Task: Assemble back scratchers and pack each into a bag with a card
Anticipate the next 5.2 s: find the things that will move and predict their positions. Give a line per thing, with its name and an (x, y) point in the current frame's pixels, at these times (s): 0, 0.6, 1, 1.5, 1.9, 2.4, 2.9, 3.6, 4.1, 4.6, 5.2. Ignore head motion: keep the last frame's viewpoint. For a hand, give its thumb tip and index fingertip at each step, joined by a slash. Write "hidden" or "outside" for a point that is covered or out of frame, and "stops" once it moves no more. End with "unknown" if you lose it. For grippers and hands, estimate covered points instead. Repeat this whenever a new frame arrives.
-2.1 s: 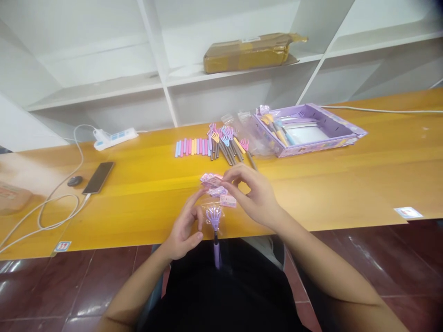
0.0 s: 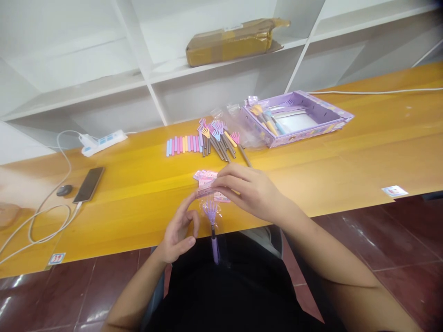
left hand: (197, 242)/(195, 195) (193, 240)/(192, 192) (194, 240)/(192, 192) (194, 240)/(195, 193) (195, 236)/(200, 203) (201, 222)/(207, 202) (199, 222)/(195, 193) (201, 222)/(203, 205) (200, 222)/(203, 209) (200, 222)/(202, 207) (205, 224)/(204, 207)
right hand: (217, 190)/(211, 190) (215, 192)/(209, 192) (214, 193)/(205, 190) (213, 196)/(206, 194) (212, 195)/(202, 193) (212, 200)/(205, 197) (209, 206)/(206, 203) (207, 196)/(211, 197) (204, 203)/(218, 207) (212, 206)/(221, 208) (215, 206)/(221, 208)

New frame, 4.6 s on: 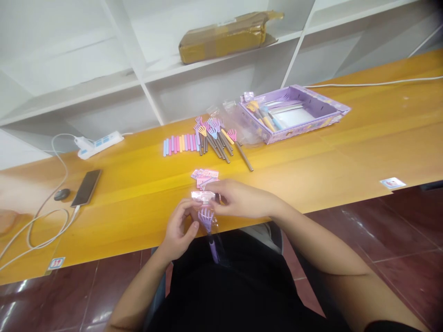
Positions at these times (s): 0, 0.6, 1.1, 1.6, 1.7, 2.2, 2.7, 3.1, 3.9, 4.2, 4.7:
purple back scratcher in clear bag: (209, 232) (212, 232) (206, 232) (194, 222) (204, 201) (280, 87) (265, 114) (271, 112) stops
pink label card: (202, 196) (204, 196) (188, 196) (173, 187) (192, 160) (283, 55) (256, 99) (259, 96) stops
left hand: (198, 222)/(200, 206) (204, 224)/(202, 207) (199, 223)/(198, 223) (188, 213)/(184, 213) (186, 214)/(186, 208) (193, 217)/(201, 212) (196, 218)/(203, 214) (198, 219)/(206, 217) (155, 149)/(157, 146) (163, 153)/(163, 155) (161, 158)/(160, 154)
right hand: (210, 205)/(218, 207) (213, 205)/(218, 207) (215, 243)/(216, 234) (199, 235)/(201, 227) (202, 212)/(208, 211) (279, 105)/(281, 99) (270, 119)/(273, 118) (283, 112)/(281, 107) (235, 135)/(233, 138) (217, 148)/(223, 147) (219, 143)/(224, 147)

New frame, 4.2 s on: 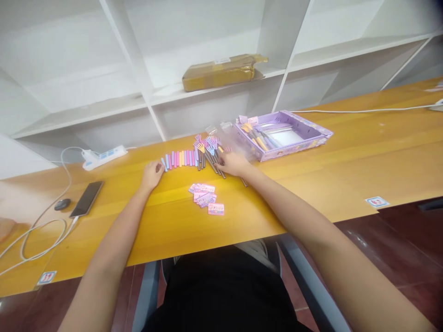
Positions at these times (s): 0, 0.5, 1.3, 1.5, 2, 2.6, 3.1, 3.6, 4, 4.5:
light blue handle sleeve: (163, 164) (161, 165) (206, 230) (204, 229) (203, 229) (204, 230) (200, 229) stops
blue-claw telescopic back scratcher: (215, 159) (215, 156) (250, 205) (251, 207) (249, 210) (249, 211) (245, 213) (247, 217) (244, 219) (243, 216)
left hand: (164, 167)/(164, 168) (163, 171)/(162, 168) (196, 235)/(203, 234) (193, 234)/(201, 230) (192, 233)/(199, 233) (194, 235)/(200, 235) (190, 233)/(197, 232) stops
right hand: (216, 164)/(221, 163) (217, 159)/(222, 163) (255, 193)/(246, 205) (256, 196)/(248, 206) (252, 201)/(244, 211) (252, 202)/(243, 212) (250, 206)/(238, 215) (248, 214)/(232, 220) (246, 217)/(228, 224) (253, 208)/(239, 214)

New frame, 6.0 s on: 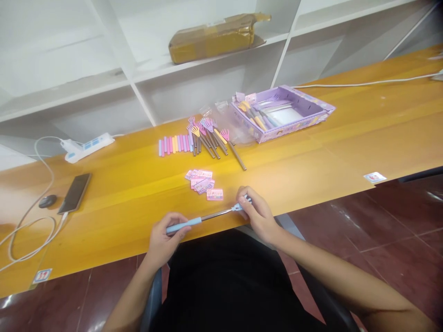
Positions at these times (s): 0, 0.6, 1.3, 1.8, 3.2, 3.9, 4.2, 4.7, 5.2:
light blue handle sleeve: (184, 225) (189, 227) (185, 221) (187, 218) (130, 221) (134, 217) (136, 218) (196, 212) (195, 212)
blue-claw telescopic back scratcher: (223, 212) (217, 219) (214, 214) (215, 212) (238, 192) (231, 192) (232, 190) (211, 209) (211, 209)
left hand: (188, 225)/(185, 224) (194, 227)/(193, 225) (186, 220)/(184, 219) (184, 220)/(183, 219) (124, 224)/(127, 225) (136, 219)/(138, 215) (133, 222)/(136, 218) (195, 216)/(197, 213) (194, 214)/(193, 214)
right hand: (240, 196)/(241, 207) (230, 204)/(232, 216) (222, 215)/(219, 211) (225, 211)/(222, 215) (325, 164)/(325, 167) (308, 168)/(313, 166) (314, 166)/(315, 165) (222, 209)/(216, 217) (222, 208)/(216, 208)

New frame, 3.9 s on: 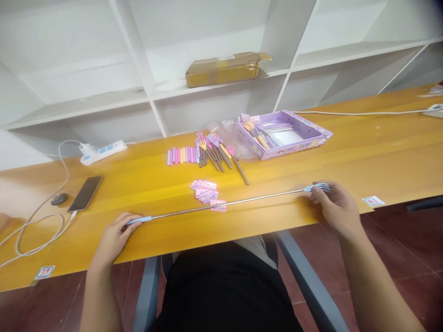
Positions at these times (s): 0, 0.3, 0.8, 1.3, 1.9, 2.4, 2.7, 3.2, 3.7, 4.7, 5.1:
light blue handle sleeve: (139, 220) (142, 221) (199, 220) (198, 221) (198, 223) (142, 224) (147, 223) (143, 225) (144, 222) (194, 220) (194, 223)
blue-claw telescopic back scratcher: (234, 203) (235, 201) (214, 219) (215, 218) (214, 221) (229, 205) (232, 207) (231, 207) (231, 205) (212, 218) (214, 222)
left hand: (142, 222)/(143, 219) (139, 224)/(141, 221) (198, 224)/(200, 221) (197, 222)/(196, 222) (199, 225)/(191, 229) (144, 226)/(138, 232) (148, 223)/(144, 229) (150, 224)/(143, 229) (146, 222)/(143, 225) (194, 223)/(192, 224) (195, 224)/(194, 227)
right hand: (308, 186)/(313, 185) (314, 184)/(316, 184) (225, 218)/(219, 226) (225, 218)/(219, 217) (228, 219)/(223, 221) (311, 188)/(305, 189) (308, 193)/(306, 192) (310, 191)/(305, 191) (311, 190)/(308, 191) (223, 218)/(220, 219) (223, 221)/(221, 223)

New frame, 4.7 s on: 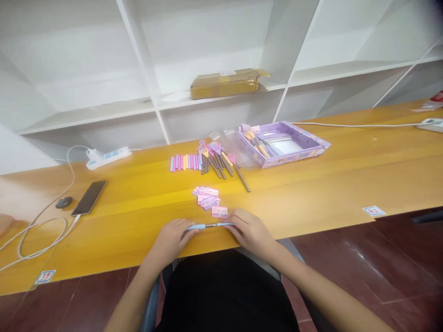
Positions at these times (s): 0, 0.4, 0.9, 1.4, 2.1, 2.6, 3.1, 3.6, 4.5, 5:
light blue handle sleeve: (196, 227) (196, 229) (192, 231) (194, 234) (138, 224) (148, 225) (148, 227) (143, 232) (203, 227) (204, 225)
blue-claw telescopic back scratcher: (214, 225) (216, 229) (216, 227) (216, 230) (232, 208) (234, 213) (234, 212) (235, 210) (221, 224) (220, 224)
left hand: (196, 229)/(194, 231) (197, 231)/(196, 234) (196, 232)/(190, 230) (200, 236)/(195, 237) (137, 227)/(132, 234) (148, 224)/(143, 232) (144, 228)/(141, 235) (133, 236)/(137, 238) (194, 228)/(196, 234) (194, 228)/(200, 226)
right hand: (225, 225)/(222, 226) (225, 228)/(224, 230) (226, 227)/(223, 228) (226, 228)/(224, 231) (319, 196)/(314, 195) (314, 201)/(312, 201) (317, 201)/(314, 200) (325, 187)/(320, 187) (231, 222)/(228, 223) (231, 223)/(228, 224)

